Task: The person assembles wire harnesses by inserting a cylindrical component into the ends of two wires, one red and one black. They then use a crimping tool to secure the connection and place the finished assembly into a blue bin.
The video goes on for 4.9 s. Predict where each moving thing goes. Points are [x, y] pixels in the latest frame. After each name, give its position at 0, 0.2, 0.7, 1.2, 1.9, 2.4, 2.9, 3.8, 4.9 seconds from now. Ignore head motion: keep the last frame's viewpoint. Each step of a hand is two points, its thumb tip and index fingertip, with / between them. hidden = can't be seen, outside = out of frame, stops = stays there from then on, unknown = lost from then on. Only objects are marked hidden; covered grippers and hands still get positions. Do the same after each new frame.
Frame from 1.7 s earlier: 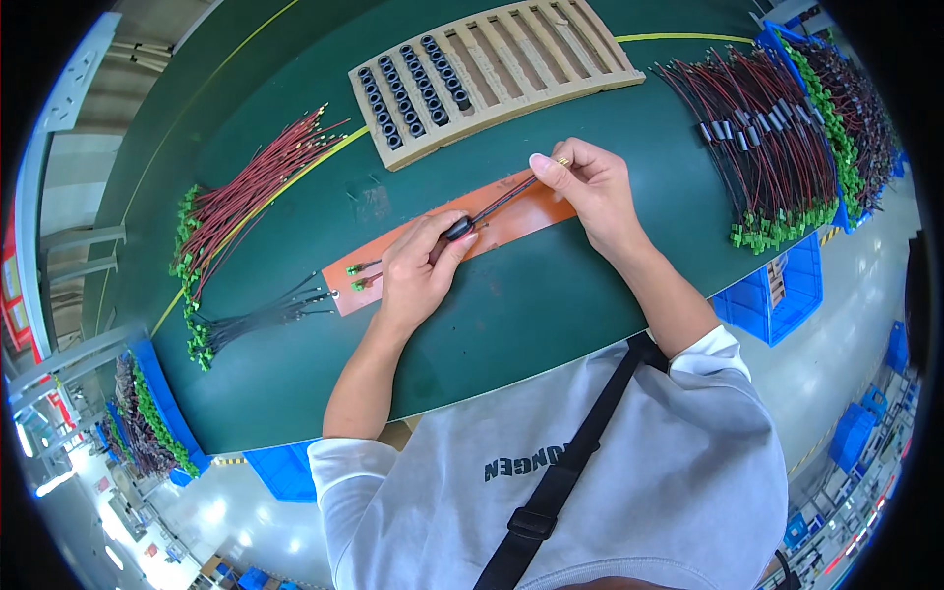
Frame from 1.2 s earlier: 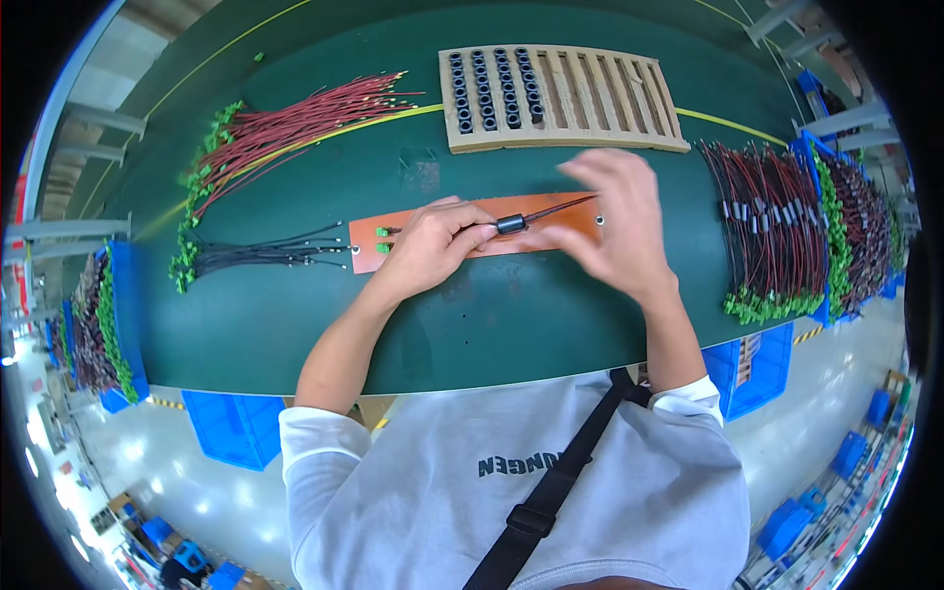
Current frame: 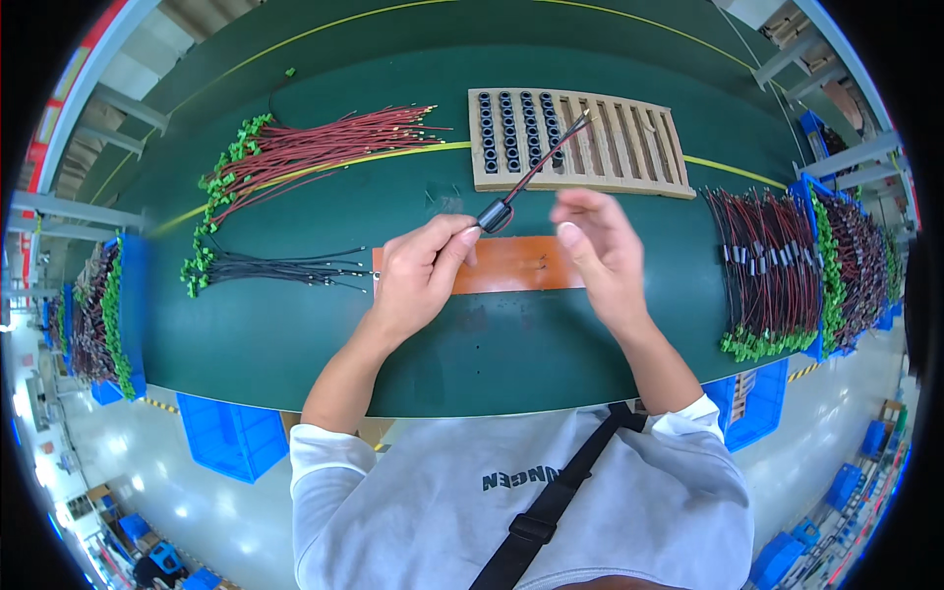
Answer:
red and black wire harness with ferrite core: [494, 217] [525, 246] [527, 266] [527, 309] [524, 305] [666, 314] [816, 265] hidden hidden
dark cylindrical ferrite core: [559, 161] [559, 161] [559, 161] [559, 161] [559, 161] [559, 161] [559, 161] [565, 157] [576, 144]
left hand: [475, 234]/[482, 232] [500, 261]/[510, 257] [514, 289]/[521, 303] [490, 270]/[502, 277] [478, 260]/[494, 270] [487, 267]/[505, 270] [506, 280]/[515, 284] [514, 321]/[516, 315] [280, 269]/[285, 253]
right hand: [560, 228]/[561, 194] [533, 244]/[516, 215] [534, 265]/[519, 248] [516, 318]/[509, 314] [539, 330]/[532, 303] [678, 318]/[676, 313] [816, 273]/[819, 275] [558, 158]/[569, 148] [581, 141]/[584, 136]

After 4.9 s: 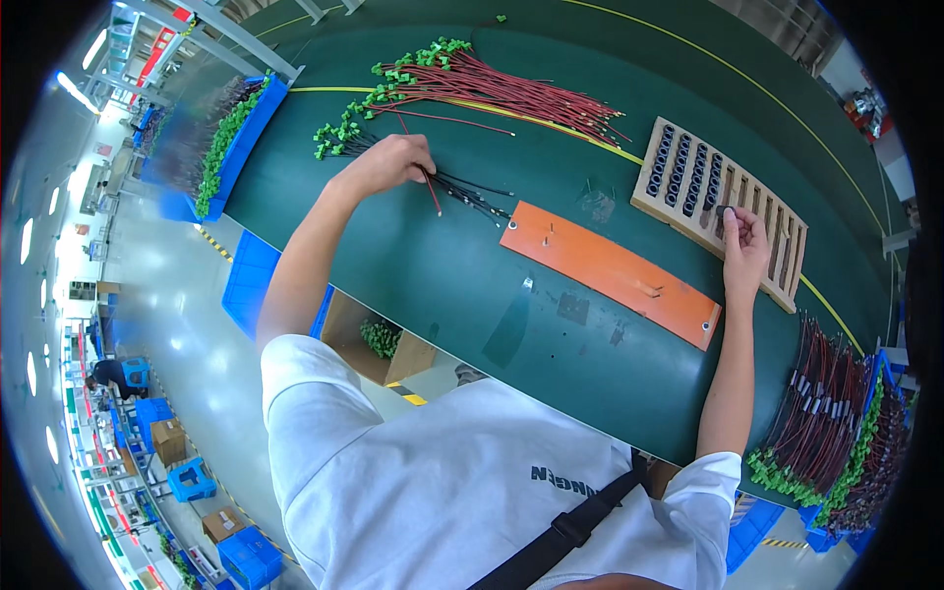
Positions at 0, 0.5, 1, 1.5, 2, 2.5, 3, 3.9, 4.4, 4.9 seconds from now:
dark cylindrical ferrite core: [726, 212] [730, 215] [735, 212] [752, 202] [751, 203] [738, 201] [731, 204] [677, 247] [618, 242] [603, 241]
red and black wire pair with green connectors: [413, 155] [372, 88] [398, 64] [615, 223] [619, 192] [614, 198] [616, 197] [674, 250] [648, 257] [622, 256]
left hand: [422, 174]/[433, 163] [346, 67]/[351, 59] [400, 36]/[405, 25] [659, 233]/[665, 230] [654, 200]/[659, 195] [654, 204]/[662, 195] [654, 207]/[665, 198] [638, 246]/[640, 239] [557, 245]/[573, 225] [536, 224]/[549, 179]
right hand: [730, 213]/[733, 210] [732, 213]/[735, 210] [739, 214]/[741, 208] [763, 212]/[750, 189] [764, 210]/[749, 190] [753, 207]/[742, 193] [748, 209]/[733, 196] [694, 254]/[677, 236] [637, 246]/[614, 230] [615, 246]/[600, 232]

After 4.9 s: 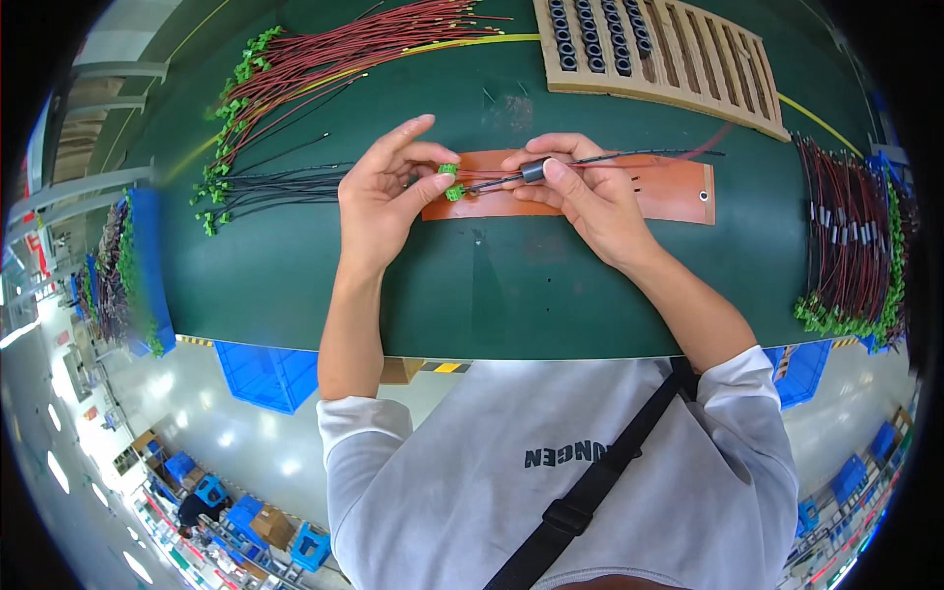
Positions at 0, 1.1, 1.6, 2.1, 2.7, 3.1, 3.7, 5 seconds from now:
red and black wire pair with green connectors: [568, 164] [571, 158] [574, 158] [571, 163] [569, 162] [569, 170] [502, 110] [513, 90]
left hand: [447, 179]/[432, 120] [451, 174]/[432, 129] [458, 195]/[446, 166] [457, 200]/[451, 159] [455, 195]/[449, 155] [462, 197]/[466, 161] [496, 184]/[524, 152] [477, 167]/[471, 156]
right hand: [554, 158]/[526, 148] [558, 155]/[532, 148] [557, 155]/[532, 150] [555, 161]/[530, 156] [550, 164]/[524, 157] [527, 182]/[517, 168] [506, 197]/[509, 196] [533, 151]/[528, 160]

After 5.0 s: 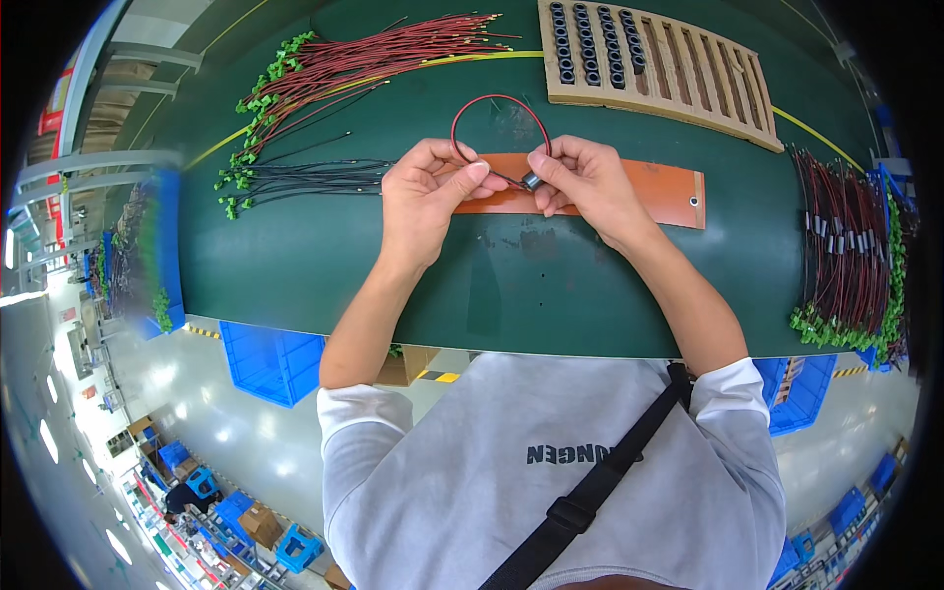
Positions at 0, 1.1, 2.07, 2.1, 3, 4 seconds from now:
dark cylindrical ferrite core: [533, 180] [531, 179] hidden hidden [554, 178] [554, 176]
red and black wire pair with green connectors: [515, 100] [526, 127] [588, 172] [600, 170] [578, 181] [595, 179]
left hand: [480, 166]/[475, 156] [498, 202]/[493, 198] [583, 180]/[579, 167] [588, 177]/[585, 171] [594, 182]/[598, 183] [587, 180]/[585, 185]
right hand: [532, 155]/[528, 165] [530, 156]/[529, 165] [648, 174]/[641, 166] [648, 173]/[641, 165] [634, 175]/[629, 183] [627, 170]/[622, 182]

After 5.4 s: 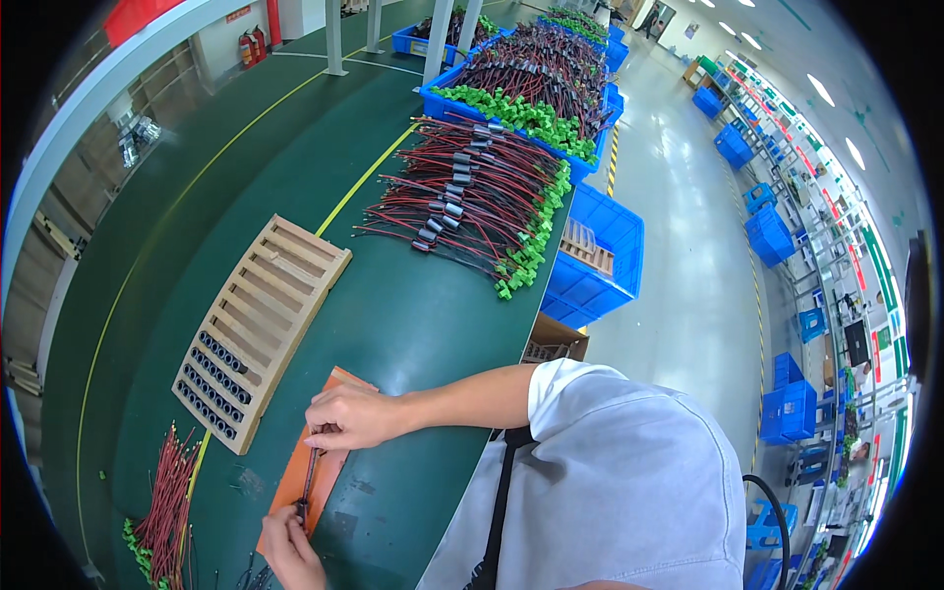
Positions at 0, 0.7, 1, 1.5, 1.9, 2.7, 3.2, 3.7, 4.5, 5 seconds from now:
dark cylindrical ferrite core: [299, 509] [299, 497] [299, 496] [305, 495] [320, 457] hidden hidden hidden hidden hidden
red and black wire pair with green connectors: [305, 493] [303, 486] [302, 488] [309, 485] [319, 457] [338, 409] [329, 402] stops
left hand: [298, 524]/[294, 514] [304, 504]/[295, 504] [305, 503]/[298, 505] [304, 499]/[294, 497] [321, 464]/[298, 461] [331, 422]/[328, 411] [337, 410]/[338, 416] [332, 407]/[338, 415] [335, 406]/[337, 409] [340, 408]/[340, 417]
right hand: [311, 446]/[327, 434] [317, 428]/[328, 421] [322, 432]/[333, 424] [330, 432]/[339, 425] [338, 411]/[347, 405] [337, 395]/[353, 391] [329, 393]/[354, 387] [330, 399]/[351, 389] [329, 393]/[345, 387] [329, 398]/[352, 391]

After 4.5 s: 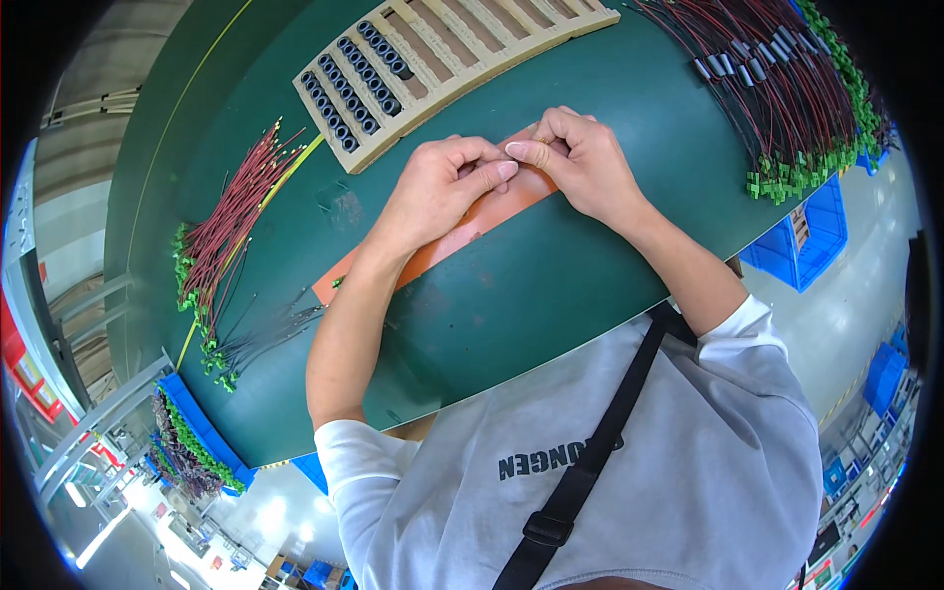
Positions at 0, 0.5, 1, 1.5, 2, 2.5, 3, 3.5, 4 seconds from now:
red and black wire pair with green connectors: [494, 159] [496, 165] [452, 211] [445, 218] stops
left hand: [511, 168]/[510, 172] [513, 174]/[506, 183] [450, 229]/[442, 198] [448, 233]/[441, 206] [441, 232]/[440, 211] [439, 230]/[438, 199] [446, 233]/[443, 203] stops

